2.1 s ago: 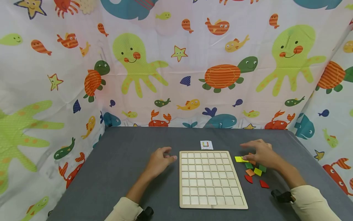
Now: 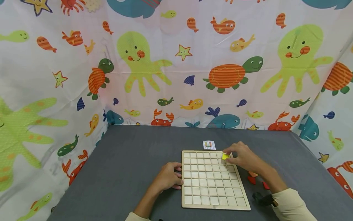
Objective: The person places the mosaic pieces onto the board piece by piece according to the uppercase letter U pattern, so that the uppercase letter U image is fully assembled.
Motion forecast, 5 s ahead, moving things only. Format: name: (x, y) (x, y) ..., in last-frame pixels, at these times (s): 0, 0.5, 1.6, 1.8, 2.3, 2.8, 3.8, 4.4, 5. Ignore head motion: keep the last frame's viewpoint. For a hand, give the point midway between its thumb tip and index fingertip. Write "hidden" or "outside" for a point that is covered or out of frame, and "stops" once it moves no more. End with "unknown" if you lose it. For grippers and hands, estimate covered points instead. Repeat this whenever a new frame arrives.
yellow square tile: (225, 157) (214, 157) (197, 160) (195, 161) stops
right hand: (224, 156) (215, 158) (197, 161) (196, 161) (194, 160) (194, 160) (205, 158) (220, 156) (233, 156)

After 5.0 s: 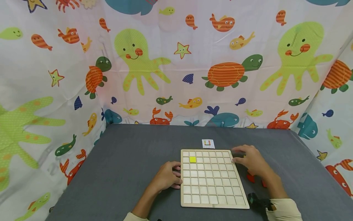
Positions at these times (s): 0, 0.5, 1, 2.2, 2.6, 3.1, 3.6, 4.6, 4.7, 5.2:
yellow square tile: (247, 158) (247, 158) (247, 159) (245, 159) (243, 157) (235, 155) (225, 156) (209, 160) (207, 161) (199, 163)
right hand: (232, 155) (241, 156) (245, 157) (244, 159) (242, 157) (235, 156) (225, 157) (210, 160) (208, 161) (199, 163)

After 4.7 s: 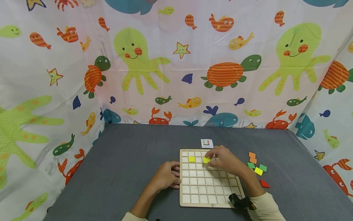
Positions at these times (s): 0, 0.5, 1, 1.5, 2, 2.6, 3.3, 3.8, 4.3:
yellow square tile: (206, 160) (198, 163) (194, 165) stops
right hand: (207, 160) (198, 163) (195, 164) (195, 165) (193, 164) (196, 163) (214, 161) (232, 163) (246, 166)

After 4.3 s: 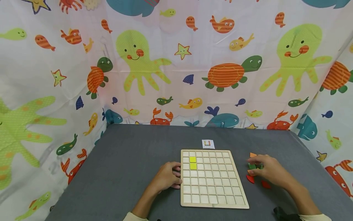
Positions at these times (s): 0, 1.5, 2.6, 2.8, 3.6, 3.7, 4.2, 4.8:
yellow square tile: hidden (262, 171) (233, 165) (227, 165) (209, 166) (207, 166) (200, 169) (196, 172)
right hand: (247, 166) (261, 171) (233, 166) (227, 166) (210, 166) (208, 166) (201, 169) (196, 172)

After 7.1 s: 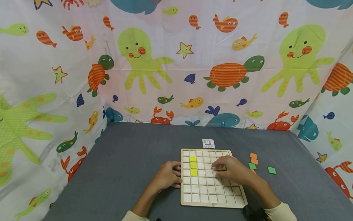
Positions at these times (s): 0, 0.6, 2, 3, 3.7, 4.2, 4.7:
red quarter-circle tile: hidden hidden (253, 178) (250, 177) (240, 174) (227, 173) (216, 174)
right hand: (213, 170) (227, 171) (252, 177) (248, 177) (237, 174) (226, 174) (215, 174)

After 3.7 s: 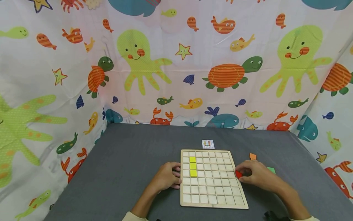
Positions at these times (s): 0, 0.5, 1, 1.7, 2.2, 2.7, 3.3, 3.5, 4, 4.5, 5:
red quarter-circle tile: (239, 174) (227, 173) (216, 174) (203, 176) (197, 179) (195, 180) stops
right hand: (236, 175) (225, 174) (214, 174) (202, 176) (197, 179) (195, 180) (196, 179) (198, 178) (209, 175) (224, 171) (236, 169)

